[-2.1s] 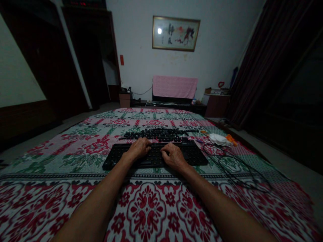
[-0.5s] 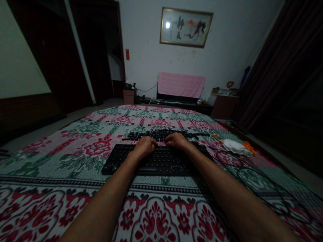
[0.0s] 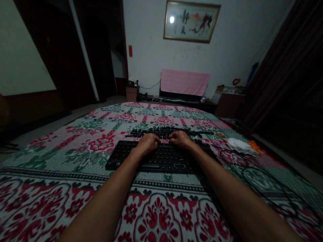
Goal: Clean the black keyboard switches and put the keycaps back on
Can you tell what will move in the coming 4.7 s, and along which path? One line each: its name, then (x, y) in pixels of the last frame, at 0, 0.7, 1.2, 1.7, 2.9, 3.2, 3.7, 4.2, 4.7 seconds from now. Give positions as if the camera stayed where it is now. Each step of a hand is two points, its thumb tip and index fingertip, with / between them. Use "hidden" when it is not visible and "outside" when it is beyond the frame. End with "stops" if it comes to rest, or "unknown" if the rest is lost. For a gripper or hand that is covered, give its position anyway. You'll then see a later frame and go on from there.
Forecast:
left hand: (157, 143)/(160, 142) (158, 144)/(161, 142) (156, 144)/(158, 146) (160, 147)/(160, 148) (163, 156)/(160, 157) (162, 154)/(162, 155) (160, 159)/(159, 160) (161, 164)/(162, 165) (160, 163)/(162, 165)
right hand: (171, 141)/(170, 138) (177, 154)/(170, 154) (162, 162)/(153, 160) (171, 150)/(165, 147) (168, 158)/(163, 155) (169, 161)/(166, 159) (168, 166)/(167, 168) (167, 167)/(164, 166) (167, 167)/(164, 164)

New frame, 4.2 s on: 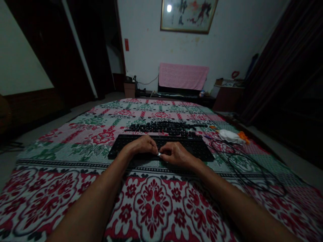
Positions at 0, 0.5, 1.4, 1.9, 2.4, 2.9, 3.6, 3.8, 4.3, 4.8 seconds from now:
black keycap: (159, 154) (159, 154) (159, 155) (159, 155) (159, 155) (160, 154) (163, 146) (171, 133) (170, 133) (171, 130)
left hand: (157, 152)/(157, 153) (156, 152)/(157, 153) (156, 153)/(158, 154) (156, 152)/(158, 154) (156, 153)/(157, 154) (157, 153)/(157, 153) (157, 141)/(158, 140) stops
right hand: (162, 155)/(160, 154) (162, 155)/(159, 153) (162, 156)/(160, 153) (162, 155)/(160, 154) (162, 155)/(161, 154) (162, 154)/(160, 154) (167, 147)/(163, 147) (174, 135)/(171, 134) (172, 134)/(170, 132) (171, 131)/(170, 129)

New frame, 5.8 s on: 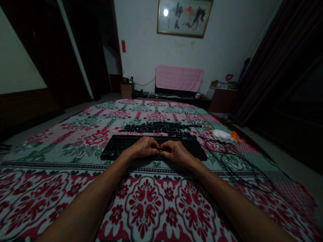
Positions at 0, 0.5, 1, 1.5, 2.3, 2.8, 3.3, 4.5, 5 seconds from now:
black keycap: (160, 152) (160, 152) (160, 153) (161, 154) (159, 154) (159, 154) (160, 154) (170, 142) (169, 133)
left hand: (158, 152)/(159, 151) (157, 152)/(159, 151) (157, 152)/(158, 153) (157, 152)/(158, 153) (156, 152)/(157, 153) (156, 152)/(157, 153) (156, 152)/(157, 154) (160, 140)/(161, 139) (159, 141)/(161, 141)
right hand: (163, 153)/(159, 149) (164, 153)/(162, 150) (164, 155)/(161, 152) (163, 156)/(162, 153) (162, 156)/(161, 153) (162, 156)/(160, 153) (162, 156)/(160, 154) (173, 144)/(169, 143) (171, 133)/(168, 131)

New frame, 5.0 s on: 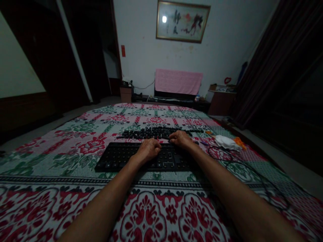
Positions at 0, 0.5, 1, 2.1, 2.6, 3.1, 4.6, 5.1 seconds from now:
left hand: (159, 149)/(161, 148) (158, 149)/(161, 148) (159, 149)/(162, 148) (165, 156)/(167, 155) (165, 157)/(166, 156) (163, 159)/(163, 159) (163, 163)/(161, 164) (163, 162)/(161, 164)
right hand: (171, 140)/(169, 138) (171, 142)/(168, 140) (171, 145)/(167, 142) (171, 156)/(167, 153) (171, 157)/(168, 154) (172, 166)/(169, 164) (169, 167)/(166, 163) (169, 167)/(167, 164)

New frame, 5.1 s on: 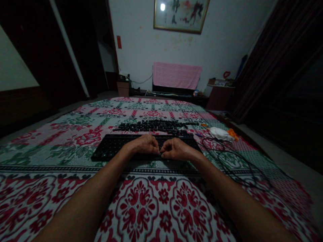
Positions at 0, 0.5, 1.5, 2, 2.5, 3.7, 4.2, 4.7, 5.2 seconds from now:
black keycap: (160, 155) (160, 154) (160, 153) (173, 137) (170, 131) hidden hidden hidden hidden
left hand: (157, 152)/(156, 153) (157, 152)/(157, 153) (157, 152)/(157, 152) (159, 151)/(161, 147) (159, 150)/(161, 147) (159, 150)/(161, 147) (161, 151)/(163, 150) (164, 154)/(165, 152) (164, 153)/(166, 150)
right hand: (164, 156)/(161, 153) (164, 156)/(162, 154) (164, 155)/(162, 155) (175, 138)/(171, 139) (172, 132)/(170, 130) (174, 136)/(172, 132) (170, 155)/(168, 151) stops

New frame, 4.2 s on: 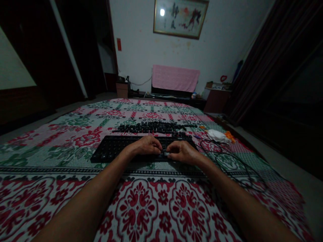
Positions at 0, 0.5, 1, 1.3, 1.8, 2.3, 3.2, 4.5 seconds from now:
black keycap: (166, 154) (165, 154) (166, 154) (166, 153) (166, 155) (166, 155) (166, 156) (169, 148)
left hand: (160, 152)/(162, 151) (163, 155)/(164, 153) (164, 154)/(165, 152) (164, 153)/(165, 153) (163, 152)/(161, 154) (163, 153)/(162, 154) (164, 154)/(162, 155) (164, 144)/(164, 143)
right hand: (170, 156)/(167, 153) (169, 154)/(167, 152) (170, 155)/(167, 152) (171, 154)/(168, 152) (169, 156)/(167, 154) (169, 156)/(167, 155) (169, 157)/(166, 155) (173, 149)/(169, 150)

